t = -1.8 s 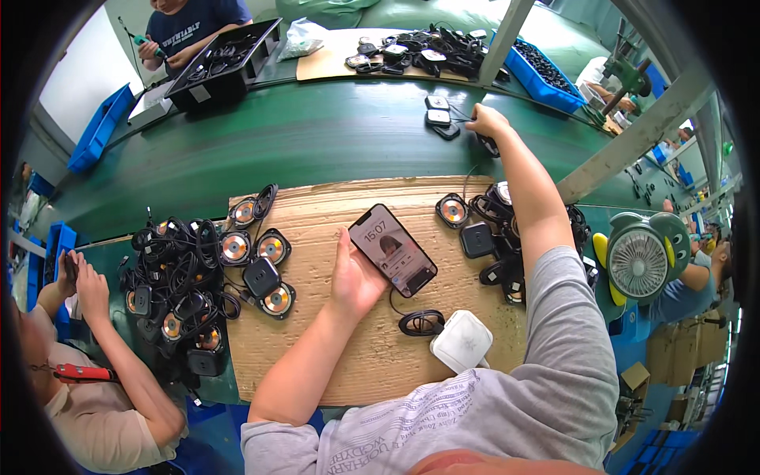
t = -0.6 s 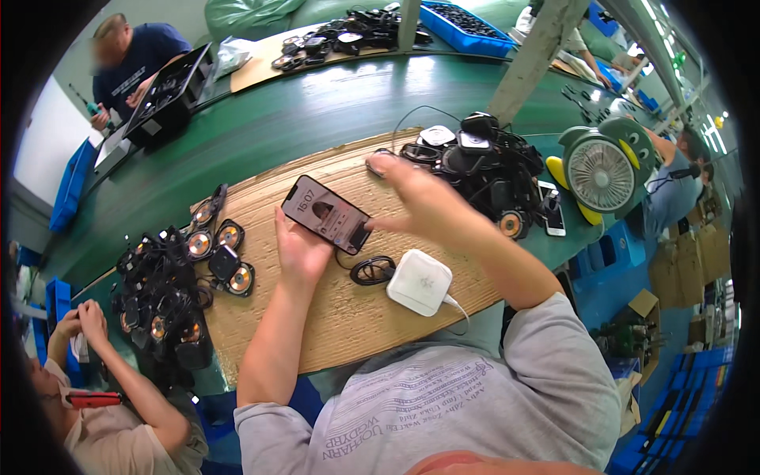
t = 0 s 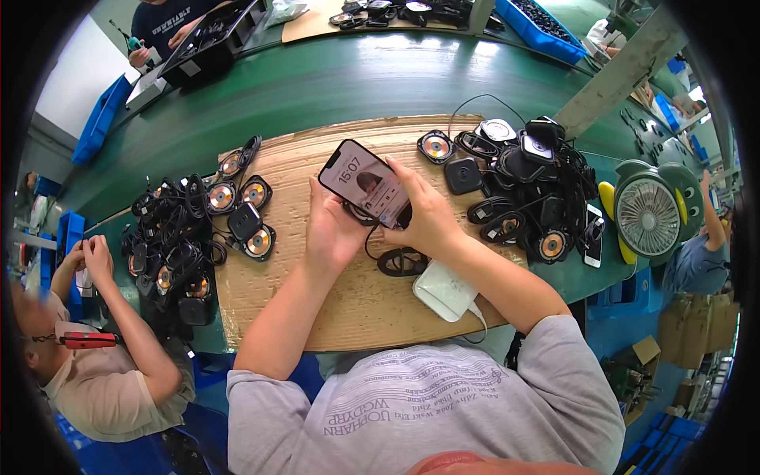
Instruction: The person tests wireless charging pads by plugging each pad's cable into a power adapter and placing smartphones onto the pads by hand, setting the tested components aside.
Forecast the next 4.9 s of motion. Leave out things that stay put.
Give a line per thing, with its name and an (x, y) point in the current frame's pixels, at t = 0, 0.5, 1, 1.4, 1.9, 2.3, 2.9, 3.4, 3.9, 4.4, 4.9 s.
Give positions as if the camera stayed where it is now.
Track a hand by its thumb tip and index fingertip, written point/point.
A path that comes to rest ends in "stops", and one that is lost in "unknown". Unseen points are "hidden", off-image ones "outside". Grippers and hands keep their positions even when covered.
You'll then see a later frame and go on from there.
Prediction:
black smartphone: (366, 184) (363, 189) (361, 190) (361, 194) (357, 204) stops
left hand: (323, 179)/(359, 167) (352, 198)/(375, 176) (353, 200)/(376, 184) (351, 198)/(373, 185) (346, 198)/(364, 185) (346, 206)/(364, 193) (347, 207)/(367, 195) (344, 205)/(363, 194) (341, 202)/(360, 191) stops
right hand: (390, 231)/(391, 159) (385, 238)/(386, 162) (383, 238)/(385, 163) (384, 241)/(382, 166) (383, 247)/(374, 172) (385, 250)/(371, 180) (383, 249)/(376, 174) (388, 250)/(374, 178) (386, 244)/(374, 177) stops

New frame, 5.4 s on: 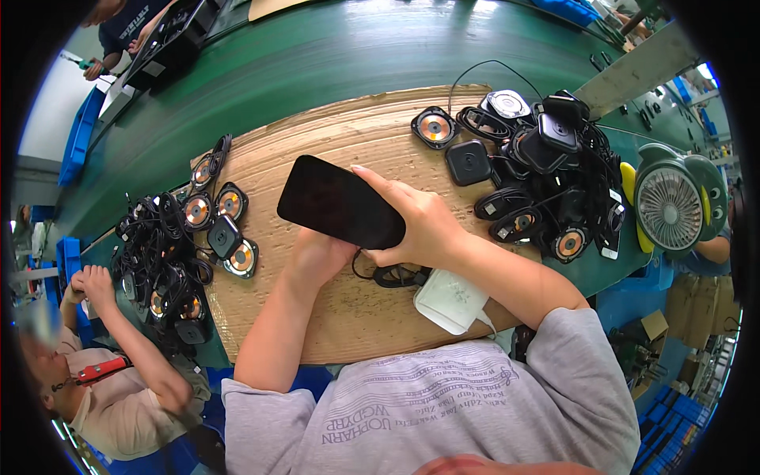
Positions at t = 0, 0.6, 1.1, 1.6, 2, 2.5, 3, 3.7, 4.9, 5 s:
left hand: (336, 201)/(359, 184) (325, 197)/(348, 184) (332, 199)/(353, 186) (326, 198)/(350, 185) (316, 200)/(337, 184) (301, 190)/(338, 173) (264, 191)/(321, 167) (307, 192)/(339, 172) (332, 208)/(355, 175) (327, 209)/(350, 176)

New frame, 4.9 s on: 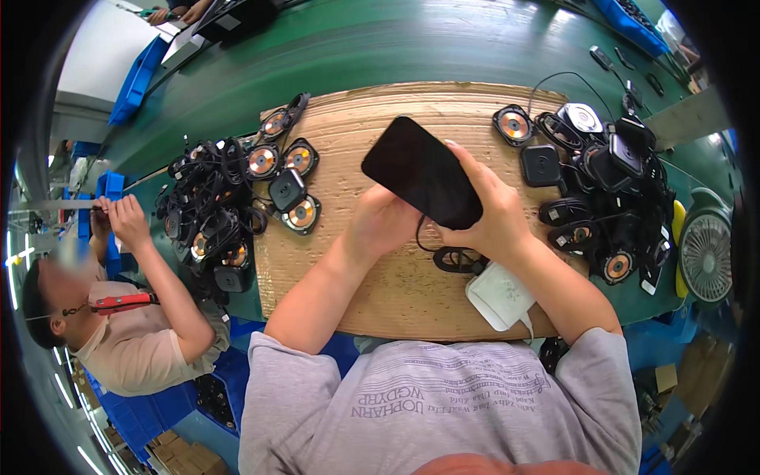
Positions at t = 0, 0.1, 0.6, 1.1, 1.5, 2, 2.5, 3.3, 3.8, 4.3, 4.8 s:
black smartphone: (422, 173) (421, 174) (418, 175) (415, 181) (418, 172) (424, 162) (423, 156) (421, 159) (401, 188) (478, 162) (486, 168)
wireless charging pad with coiled cable: hidden hidden hidden hidden hidden hidden hidden hidden (433, 158) (386, 176) (374, 186)
left hand: (408, 181)/(435, 155) (402, 181)/(429, 155) (389, 171)/(420, 156) (392, 172)/(424, 158) (403, 172)/(429, 156) (407, 178)/(430, 164) (397, 156)/(420, 143) (399, 159)/(426, 144) (401, 162)/(438, 146) (392, 156)/(395, 146) (443, 247)/(461, 232)
right hand: (441, 220)/(449, 145) (440, 222)/(448, 145) (440, 225)/(441, 146) (436, 226)/(438, 147) (438, 224)/(442, 143) (440, 221)/(452, 136) (435, 216)/(451, 132) (418, 221)/(457, 140) (420, 239)/(436, 161) (477, 192)/(500, 135) (476, 290)/(485, 254)

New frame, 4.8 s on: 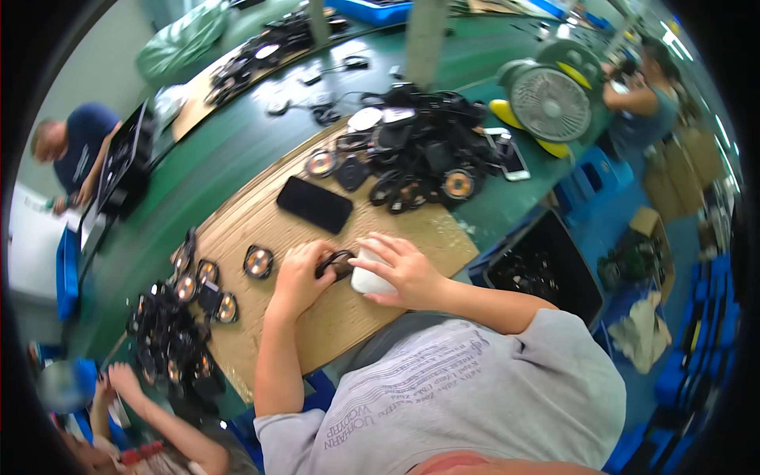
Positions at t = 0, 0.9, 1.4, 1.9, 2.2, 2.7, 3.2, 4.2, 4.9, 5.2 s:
white smartphone: (507, 154) (517, 150) (536, 130) (273, 235) (256, 245) (264, 242) (272, 240) (271, 239) (263, 247) (267, 248)
bunch of black charging pads with cables: (316, 95) (316, 95) (316, 95) (316, 95) (316, 95) (253, 125) (259, 112) (306, 55) hidden hidden
left hand: (330, 274)/(333, 255) (258, 241)/(244, 229) (285, 255)/(256, 235) (231, 236)/(262, 218) (252, 244)/(261, 230) (266, 237)/(263, 218) (275, 239)/(272, 220) (269, 237)/(268, 217) (258, 241)/(256, 222) (264, 243)/(260, 223)
right hand: (374, 286)/(354, 255) (516, 171)/(528, 136) (520, 147)/(549, 124) (283, 251)/(270, 208) (262, 261)/(245, 220) (277, 148)/(282, 130) (286, 110)/(288, 93) (337, 35)/(322, 16) (577, 258)/(575, 243) (413, 211)/(401, 208)

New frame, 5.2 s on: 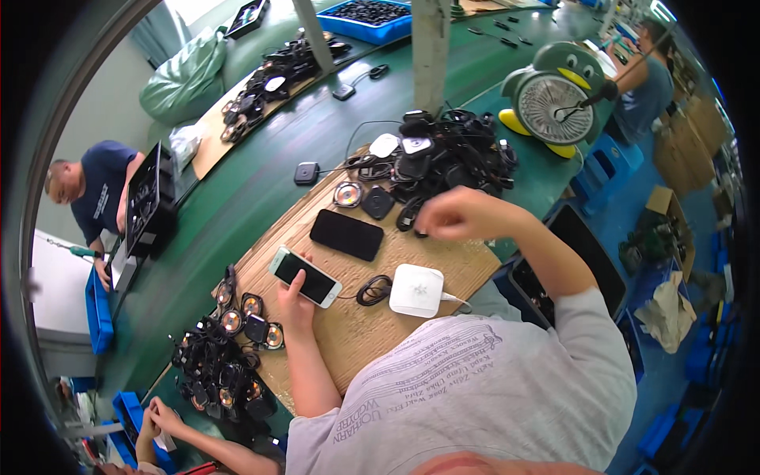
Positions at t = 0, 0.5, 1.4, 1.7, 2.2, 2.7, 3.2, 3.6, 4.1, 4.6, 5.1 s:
black square charging pad with cable: (306, 173) (293, 174) (265, 117) (489, 262) hidden hidden hidden hidden hidden hidden hidden
black square charging pad with cable: (343, 91) (343, 91) (261, 116) (487, 263) hidden hidden hidden hidden hidden hidden hidden
left hand: (302, 274)/(295, 255) (310, 276)/(303, 258) (312, 279)/(306, 259) (295, 275)/(290, 257) (292, 273)/(287, 255) (300, 272)/(291, 264) (308, 272)/(300, 258) (310, 271)/(300, 256) (326, 275)/(314, 252) (327, 274)/(318, 256) (326, 273)/(318, 258)
right hand: (438, 234)/(427, 232) (313, 167)/(314, 165) (306, 114)/(303, 110) (505, 252)/(501, 245) (569, 256)/(564, 251) (338, 290)/(303, 254) (342, 292)/(300, 251) (345, 293)/(302, 252) (338, 292)/(301, 243) stops

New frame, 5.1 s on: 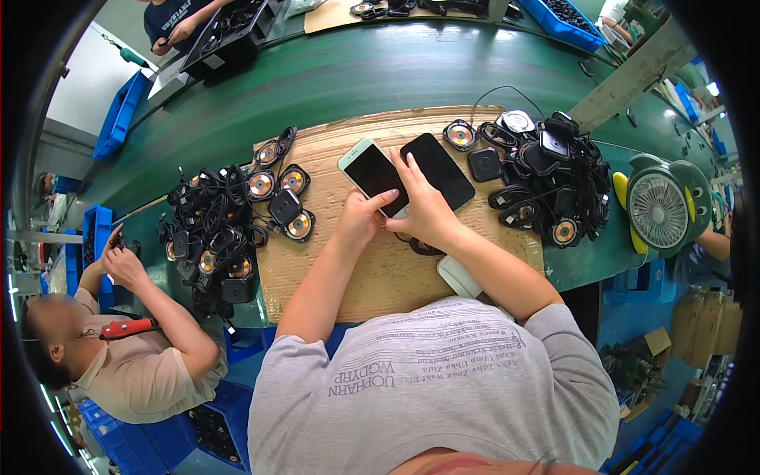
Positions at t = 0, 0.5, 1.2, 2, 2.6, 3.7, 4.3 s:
wireless charging pad with coiled cable: hidden hidden (372, 227) (344, 222) (327, 224) hidden hidden
white square power adapter: (461, 274) (461, 274) (461, 274) (489, 273) (491, 263) (487, 258) (493, 257)
left hand: (392, 195)/(392, 177) (368, 177)/(368, 166) (380, 222)/(379, 222) (407, 238)/(413, 231) (344, 241)/(346, 227) unknown
right hand: (390, 222)/(392, 151) (394, 227)/(386, 158) (383, 188)/(377, 143) (486, 305)/(488, 258) (484, 283)/(496, 244) (477, 278)/(492, 238) (486, 283)/(497, 243)

